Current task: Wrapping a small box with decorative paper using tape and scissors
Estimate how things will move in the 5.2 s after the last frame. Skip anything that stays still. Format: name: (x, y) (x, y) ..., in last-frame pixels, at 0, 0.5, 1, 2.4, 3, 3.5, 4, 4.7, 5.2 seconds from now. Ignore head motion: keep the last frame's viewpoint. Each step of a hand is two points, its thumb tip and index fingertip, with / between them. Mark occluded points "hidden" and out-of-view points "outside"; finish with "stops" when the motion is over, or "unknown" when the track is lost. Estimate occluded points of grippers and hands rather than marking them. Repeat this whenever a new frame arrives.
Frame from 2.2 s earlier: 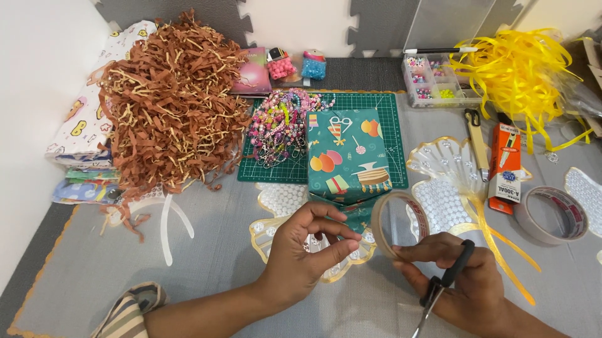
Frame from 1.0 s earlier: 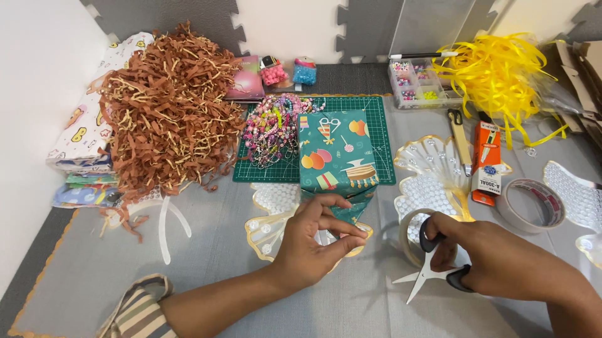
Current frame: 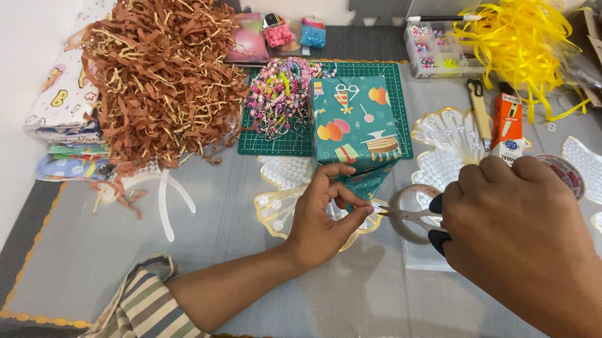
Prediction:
black-handled scissors: (414, 216) (405, 215) (402, 217) (457, 179) (464, 172) (450, 170) (466, 156) stops
thin roll of clear tape: (418, 213) (412, 213) (409, 214) (447, 156) (459, 119) stops
left hand: (372, 208)/(352, 174) (372, 211)/(355, 176) (374, 214)/(358, 181) (358, 200)/(345, 170) (359, 205)/(331, 177) (360, 206)/(326, 174) (367, 218)/(321, 169) (376, 233)/(329, 183) (363, 192)/(344, 180)
right hand: (457, 224)/(471, 217) (461, 210)/(464, 219) (450, 212)/(454, 220) (474, 196)/(471, 166) (474, 199)/(507, 158) (483, 187)/(486, 180) (381, 215)/(367, 233) (378, 237)/(376, 235) (393, 225)/(395, 227)

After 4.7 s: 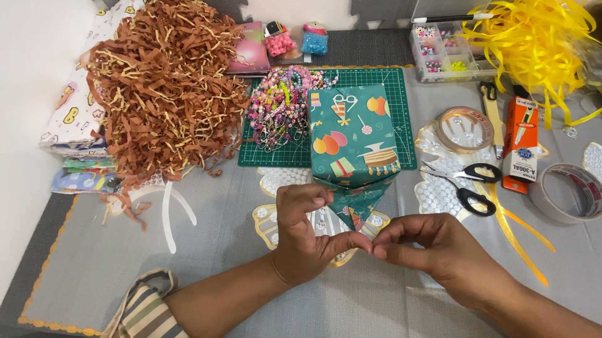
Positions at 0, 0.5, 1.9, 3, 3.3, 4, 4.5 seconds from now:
box wrapped in teal birthday paper: (353, 134) (353, 134) (362, 140) (362, 151) stops
left hand: (370, 251)/(319, 201) (357, 208)/(335, 197) (356, 217)/(357, 176) (349, 197)/(349, 196) (353, 198)/(351, 203) (361, 198)/(351, 197) (355, 203)/(355, 203)
right hand: (375, 252)/(374, 250) (390, 241)/(392, 243) (375, 196)/(372, 199) (368, 208)/(400, 163) (370, 205)/(398, 169) (363, 207)/(395, 173) (367, 217)/(406, 197)

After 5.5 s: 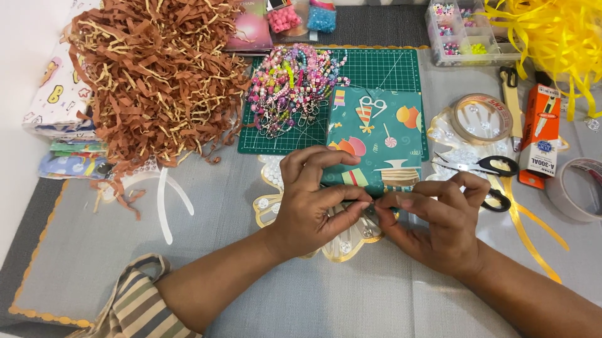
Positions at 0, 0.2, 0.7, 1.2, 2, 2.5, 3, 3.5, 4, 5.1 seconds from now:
left hand: (368, 199)/(366, 198) (366, 199)/(366, 200) (366, 198)/(365, 199) (362, 193)/(361, 193) (359, 186)/(358, 185) (368, 190)/(369, 187) (365, 187)/(363, 186) (366, 186)/(366, 184) (368, 191)/(374, 154) (370, 189)/(375, 165)
right hand: (380, 204)/(396, 203) (377, 210)/(392, 218) (394, 244)/(394, 252) (377, 205)/(410, 224) (374, 256)/(387, 263) (381, 206)/(421, 179) (374, 205)/(379, 199) (369, 189)/(396, 182) (380, 191)/(417, 172) (376, 187)/(389, 188)

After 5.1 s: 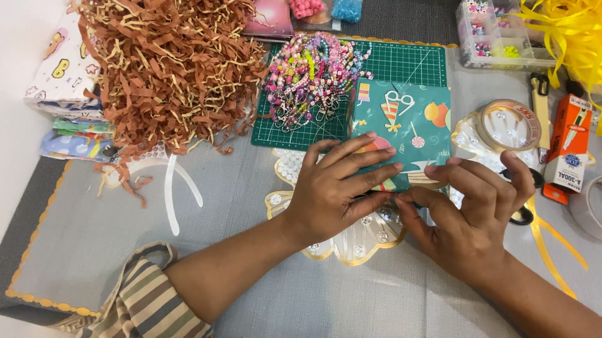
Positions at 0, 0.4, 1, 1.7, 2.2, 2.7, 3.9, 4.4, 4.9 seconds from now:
left hand: (392, 193)/(400, 168) (392, 194)/(399, 170) (390, 189)/(401, 170) (383, 184)/(401, 168) (387, 193)/(398, 166) (394, 227)/(392, 212) (376, 210)/(384, 200) (325, 153)/(317, 184) (308, 149)/(313, 166)
right hand: (399, 191)/(412, 194) (398, 190)/(420, 199) (407, 187)/(439, 176) (396, 191)/(446, 159) (456, 224)/(491, 175) (447, 257)/(427, 213) (371, 270)/(362, 257) (367, 279)/(356, 268) (367, 272)/(356, 262)

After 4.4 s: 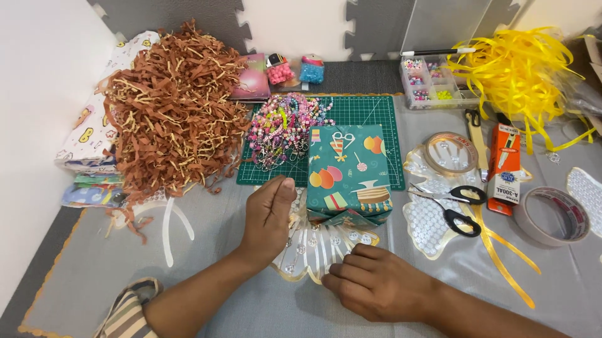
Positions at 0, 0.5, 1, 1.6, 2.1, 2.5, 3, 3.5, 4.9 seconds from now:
box wrapped in teal birthday paper: (348, 172) (348, 172) (348, 172) (348, 172) (348, 172) (349, 176) (343, 188) (324, 220) (346, 214)
left hand: (289, 182)/(286, 209) (281, 182)/(286, 196) (276, 176)/(280, 189) (255, 168)/(260, 192) (254, 202)/(273, 199) (230, 190)/(248, 185) (261, 198)/(265, 191) (289, 228)/(292, 188) (291, 239)/(294, 222)
right hand: (335, 291)/(324, 280) (335, 284)/(324, 275) (339, 276)/(339, 270) (338, 279)/(338, 274) (362, 235)/(383, 169) (380, 233)/(362, 135) (368, 254)/(377, 144) (360, 267)/(374, 156) (360, 265)/(345, 175)

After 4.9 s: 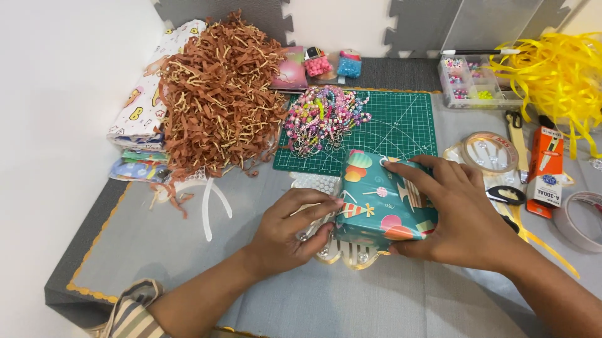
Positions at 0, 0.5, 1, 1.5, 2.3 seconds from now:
left hand: (331, 221)/(339, 203) (332, 221)/(342, 204) (330, 229)/(332, 208) (338, 232)/(336, 212) (327, 217)/(324, 170)
right hand: (394, 253)/(386, 164) (382, 249)/(383, 166) (378, 247)/(381, 167) (379, 252)/(382, 169) (401, 264)/(459, 168)

